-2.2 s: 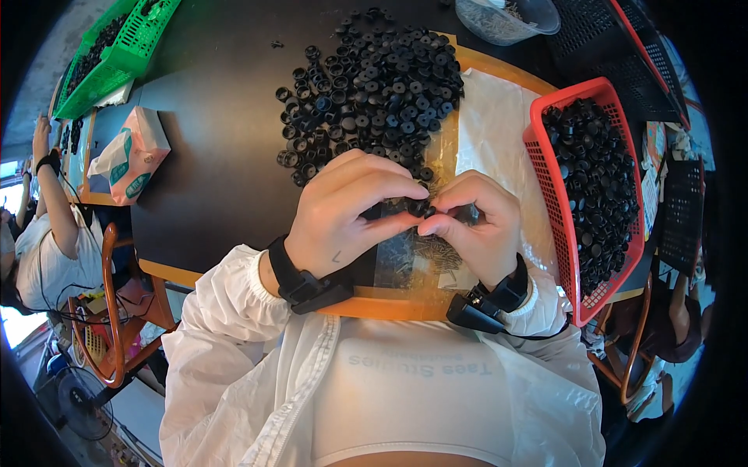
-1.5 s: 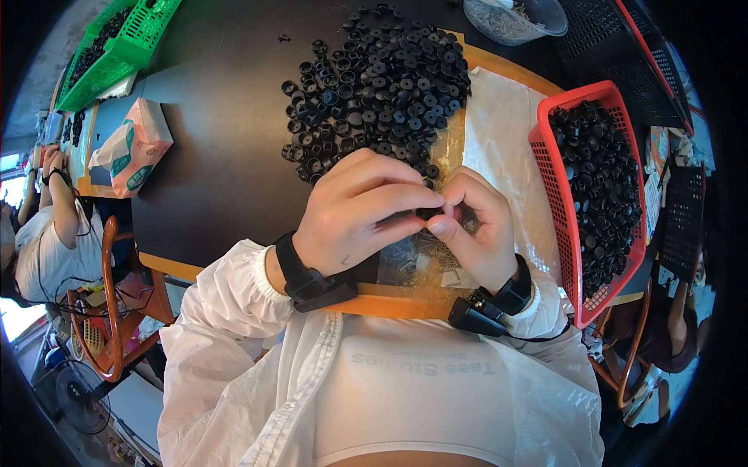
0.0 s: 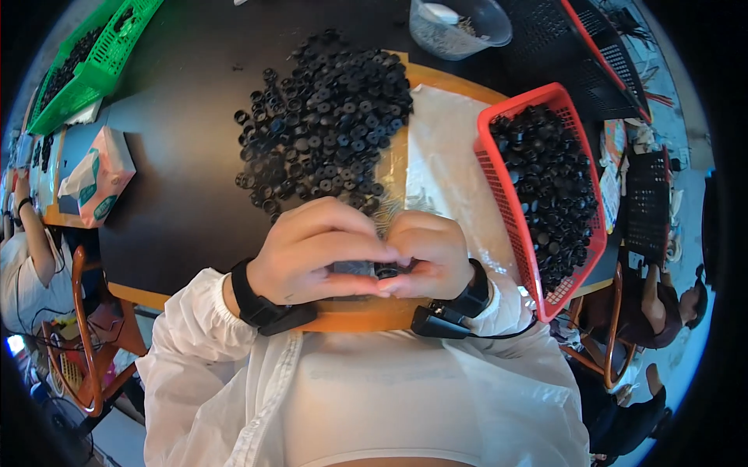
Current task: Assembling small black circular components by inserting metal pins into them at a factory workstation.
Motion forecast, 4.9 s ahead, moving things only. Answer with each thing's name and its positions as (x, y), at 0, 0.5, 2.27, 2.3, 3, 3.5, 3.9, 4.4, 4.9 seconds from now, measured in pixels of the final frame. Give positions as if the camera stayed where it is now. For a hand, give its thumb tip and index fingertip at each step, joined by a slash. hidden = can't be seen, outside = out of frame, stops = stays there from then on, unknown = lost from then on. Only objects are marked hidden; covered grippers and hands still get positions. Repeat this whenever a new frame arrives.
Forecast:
black plastic wheel: hidden hidden (388, 216) (388, 215) (411, 193) (388, 202) (383, 212) (382, 214) (388, 225)
left hand: (381, 284)/(389, 255) (365, 248)/(373, 244) (366, 221)/(371, 210) (367, 221)/(370, 208) (276, 138)/(273, 109) (339, 192)/(342, 166) (365, 220)/(368, 194) (364, 226)/(368, 199) (375, 238)/(374, 210)
right hand: (374, 291)/(388, 265) (459, 191)/(467, 161) (386, 229)/(390, 204) (388, 231)/(390, 205) (413, 208)/(408, 183) (390, 219)/(391, 189) (384, 224)/(391, 202) (384, 227)/(390, 205) (386, 237)/(393, 214)

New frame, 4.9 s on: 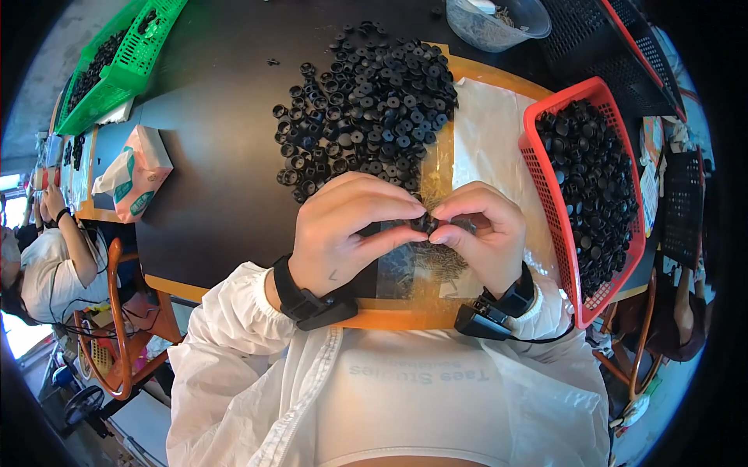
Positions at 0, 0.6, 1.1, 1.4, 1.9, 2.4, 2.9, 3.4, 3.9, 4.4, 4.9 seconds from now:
black plastic wheel: (430, 224) (429, 224) (431, 237) (431, 244) (432, 255) (430, 252) hidden hidden hidden hidden hidden
black plastic wheel: (418, 223) (417, 222) (422, 239) (422, 244) (423, 254) (421, 250) hidden hidden hidden hidden hidden
black plastic wheel: hidden hidden hidden hidden hidden hidden hidden hidden (430, 144) (426, 202) (425, 202)
left hand: (417, 237)/(417, 210) (416, 238)/(411, 208) (415, 249)/(421, 221) (409, 252)/(422, 225) (412, 259)/(430, 237) (407, 248)/(424, 236) (401, 254)/(428, 240) (403, 252)/(408, 245) (400, 248)/(402, 239) (400, 212)/(397, 199) (397, 214)/(398, 204)
right hand: (428, 237)/(435, 213) (431, 235)/(428, 206) (427, 253)/(415, 222) (429, 259)/(414, 229) (429, 270)/(414, 238) (425, 259)/(411, 227) (421, 261)/(413, 234) (516, 173)/(519, 143) (441, 156)/(438, 135) (432, 213)/(428, 190) (430, 217)/(427, 181)

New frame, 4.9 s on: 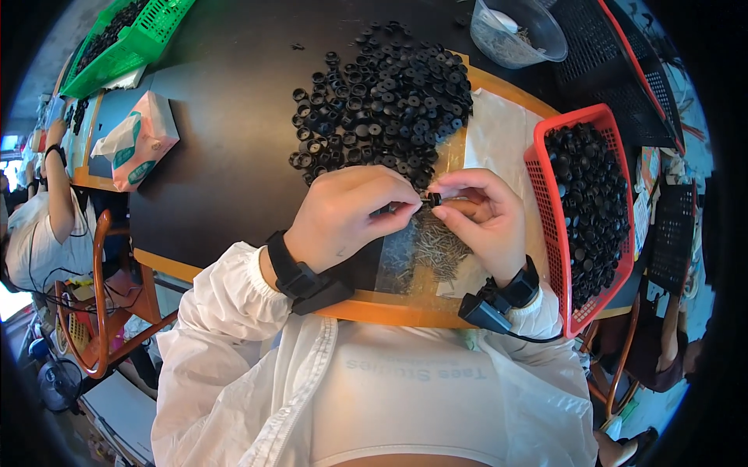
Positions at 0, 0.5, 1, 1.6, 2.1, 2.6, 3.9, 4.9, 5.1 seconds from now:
black plastic wheel: (434, 200) (450, 193) (452, 186) (429, 204) (423, 206) hidden (423, 239) (428, 246) (437, 231)
black plastic wheel: hidden hidden hidden (416, 204) (413, 205) hidden (414, 239) (421, 247) (429, 232)
thin metal pin: (424, 201) (441, 194) hidden hidden hidden hidden hidden hidden hidden
left hand: (406, 209)/(409, 198) (385, 176)/(366, 148) (312, 123)/(302, 114) (399, 214)/(411, 185) (401, 213)/(416, 166) (400, 213)/(418, 168) (406, 254)/(423, 223) (417, 258)/(432, 235) (417, 263)/(433, 225)
right hand: (437, 215)/(439, 180) (448, 210)/(453, 174) (455, 200)/(459, 172) (430, 217)/(434, 193) (424, 221)/(430, 202) (420, 223)/(430, 203) (416, 258)/(412, 221) (425, 246)/(415, 228) (432, 247)/(431, 213)

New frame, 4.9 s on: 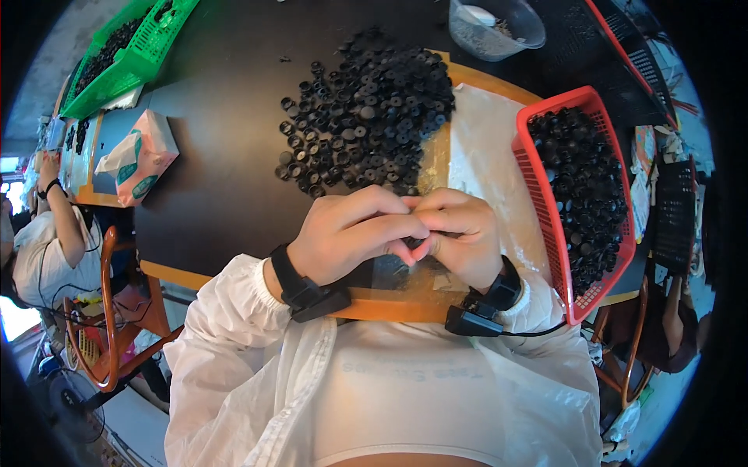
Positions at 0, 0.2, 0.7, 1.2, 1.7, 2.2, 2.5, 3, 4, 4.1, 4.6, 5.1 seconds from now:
black plastic wheel: (416, 242) (421, 225) hidden hidden hidden hidden hidden hidden hidden hidden hidden hidden
black plastic wheel: (409, 243) (414, 227) hidden hidden hidden hidden hidden hidden hidden hidden hidden hidden
black plastic wheel: hidden hidden hidden (426, 135) (437, 166) (420, 205) (419, 208) (425, 208) (423, 213) (423, 212) (426, 224) (427, 212)
left hand: (406, 254)/(417, 229) (406, 259)/(415, 219) (391, 224)/(400, 213) (402, 236)/(408, 225) (398, 218)/(401, 209) (392, 211)/(395, 199) (397, 218)/(399, 200) (404, 216)/(412, 183) (406, 221)/(407, 165) (407, 222)/(403, 164) (411, 237)/(408, 195) (409, 233)/(406, 210)
right hand: (414, 243)/(401, 225) (419, 242)/(413, 208) (442, 155)/(431, 131) (429, 147)/(429, 129) (438, 180)/(433, 152) (419, 218)/(426, 195) (417, 222)/(423, 198) (426, 221)/(425, 197) (426, 220)/(424, 204) (427, 222)/(428, 202) (424, 235)/(424, 212) (427, 223)/(430, 203)

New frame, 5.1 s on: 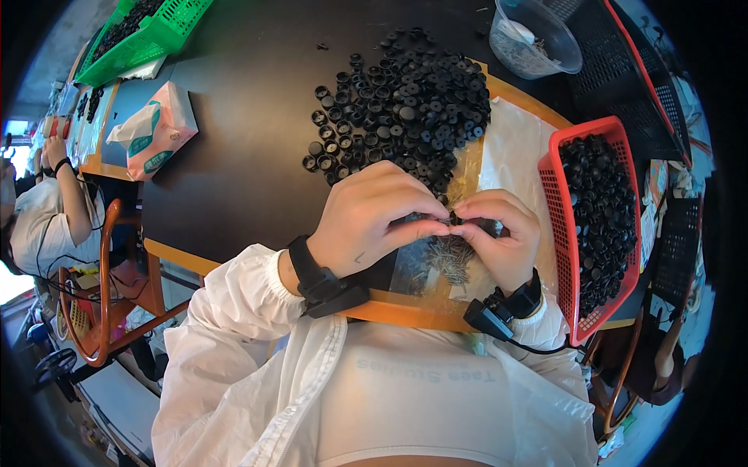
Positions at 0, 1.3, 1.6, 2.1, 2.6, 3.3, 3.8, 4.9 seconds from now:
black plastic wheel: (456, 219) (474, 200) (463, 208) (459, 211) (447, 211) (450, 222) (447, 224) (446, 257)
black plastic wheel: hidden (324, 164) (323, 161) (434, 206) (435, 208) (438, 220) (436, 220) (437, 257)
left hand: (437, 239)/(438, 215) (322, 174)/(303, 144) (316, 173)/(308, 147) (419, 220)/(433, 194) (425, 214)/(438, 192) (429, 231)/(438, 202) (433, 238)/(437, 203) (439, 262)/(459, 244)
right hand: (454, 230)/(460, 211) (465, 215)/(476, 189) (456, 224)/(465, 200) (453, 225)/(463, 201) (442, 228)/(457, 204) (446, 236)/(457, 211) (452, 236)/(456, 212) (441, 260)/(433, 242)

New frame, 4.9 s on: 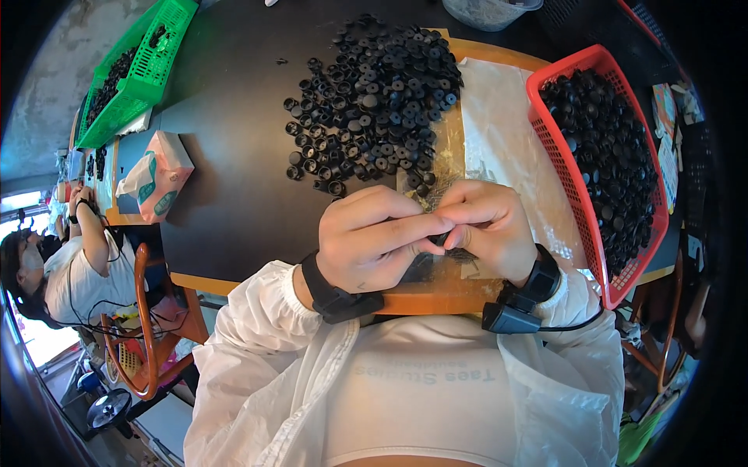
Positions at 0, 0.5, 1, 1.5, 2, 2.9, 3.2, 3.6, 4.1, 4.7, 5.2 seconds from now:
black plastic wheel: hidden hidden (416, 182) (426, 184) (444, 175) (435, 189) (433, 184) (430, 189) (422, 191) (460, 155) (441, 172)
thin metal pin: hidden hidden hidden hidden (439, 227) (423, 194) (425, 189) (421, 192) hidden hidden hidden
left hand: (437, 244)/(448, 222) (354, 184)/(355, 172) (377, 215)/(376, 193) (425, 251)/(428, 238) (422, 229)/(430, 222) (412, 205)/(412, 180) (416, 211)/(417, 183) (409, 199)/(411, 185) (410, 201)/(407, 169) (337, 171)/(326, 155) (351, 181)/(355, 160)
right hand: (439, 242)/(425, 225) (569, 138)/(572, 93) (441, 190)/(431, 173) (439, 193)/(429, 173) (447, 190)/(441, 163) (438, 202)/(437, 178) (437, 199)/(433, 175) (434, 202)/(433, 179) (436, 201)/(425, 183) (461, 166)/(455, 143) (444, 182)/(438, 157)

